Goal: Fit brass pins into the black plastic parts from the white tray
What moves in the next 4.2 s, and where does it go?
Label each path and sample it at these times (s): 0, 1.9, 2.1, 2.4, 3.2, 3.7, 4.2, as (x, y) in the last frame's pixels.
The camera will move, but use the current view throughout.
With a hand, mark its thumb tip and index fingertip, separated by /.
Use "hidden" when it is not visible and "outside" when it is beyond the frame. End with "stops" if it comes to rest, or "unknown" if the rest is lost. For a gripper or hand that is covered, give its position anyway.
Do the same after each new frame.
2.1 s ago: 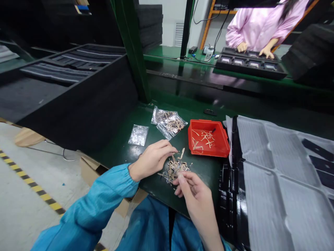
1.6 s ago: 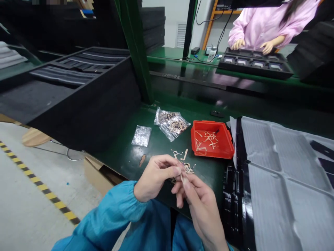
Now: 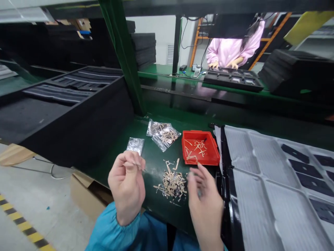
black plastic plate: (324, 211) outside outside (241, 239) (206, 223) stops
thin brass pin strip: (137, 165) hidden hidden (260, 242) (208, 214) hidden hidden
left hand: (134, 160)/(137, 170) outside outside/(333, 206) outside/(240, 225) (207, 216)/(199, 209) (206, 205)/(202, 216) (201, 209)/(201, 220)

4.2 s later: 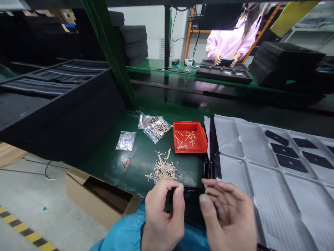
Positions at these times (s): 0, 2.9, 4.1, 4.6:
thin brass pin strip: hidden (158, 151) (158, 165) (122, 148)
left hand: (184, 186)/(184, 196) (157, 150)/(157, 146) (158, 161)/(152, 151) (115, 145)/(122, 147)
right hand: (199, 193)/(216, 187) (168, 203)/(162, 208) (158, 170)/(154, 173) (176, 179)/(177, 172)

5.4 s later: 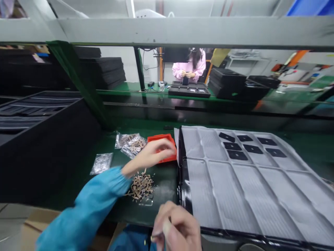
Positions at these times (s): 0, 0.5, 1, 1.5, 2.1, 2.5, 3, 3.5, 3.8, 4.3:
black plastic plate: (237, 155) (240, 154) (240, 146) (163, 197) (149, 212) (144, 217) (148, 215) (146, 217) (145, 218) (147, 241)
thin brass pin strip: (158, 235) (199, 250) outside (165, 195) (154, 206) (150, 210) hidden hidden hidden hidden
left hand: (181, 150)/(180, 154) (238, 156)/(235, 148) (244, 141)/(238, 135) (163, 194)/(165, 191) (152, 208)/(157, 206) (145, 203)/(152, 210) (140, 201)/(152, 210) (138, 207)/(145, 211) (136, 210)/(141, 214) outside

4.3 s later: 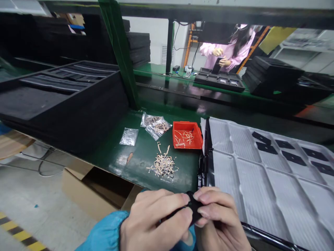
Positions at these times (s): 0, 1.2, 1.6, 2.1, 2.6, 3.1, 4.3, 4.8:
black plastic plate: (267, 149) (267, 149) (267, 149) (267, 149) (267, 149) (267, 149) (267, 149) (262, 131)
thin brass pin strip: hidden hidden hidden hidden hidden (158, 160) (185, 177) (219, 189)
left hand: (188, 220)/(188, 215) (172, 126)/(172, 121) (161, 150)/(160, 147) (156, 153)/(156, 158) (148, 152)/(156, 153) (156, 158)/(156, 153) (183, 136)/(184, 138) (271, 148)/(271, 140)

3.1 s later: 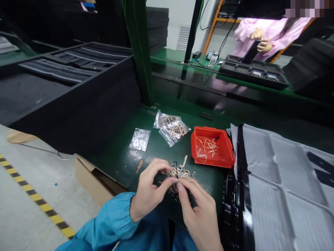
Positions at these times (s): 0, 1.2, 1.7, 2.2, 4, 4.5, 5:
black plastic plate: (326, 178) (326, 178) outside outside (208, 235) (220, 249) outside
thin brass pin strip: (177, 181) (226, 233) outside outside hidden hidden hidden
left hand: (173, 176)/(174, 170) (216, 156)/(217, 157) outside outside (202, 217)/(201, 240) outside outside
right hand: (182, 186)/(173, 184) (238, 228)/(230, 242) unknown

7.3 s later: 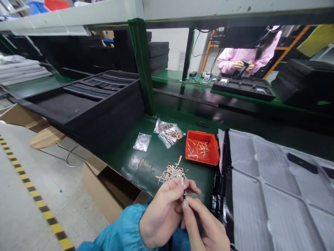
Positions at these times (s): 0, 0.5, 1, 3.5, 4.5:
black plastic plate: (302, 163) (302, 163) (302, 163) (207, 229) (210, 223)
thin brass pin strip: (184, 194) (189, 197) (165, 168) hidden hidden
left hand: (189, 180)/(193, 190) (192, 197)/(192, 198) (161, 161)/(163, 165) (212, 236)/(215, 229) (203, 204)/(203, 220)
right hand: (185, 207)/(180, 203) (188, 202)/(181, 200) (189, 180)/(194, 169) unknown

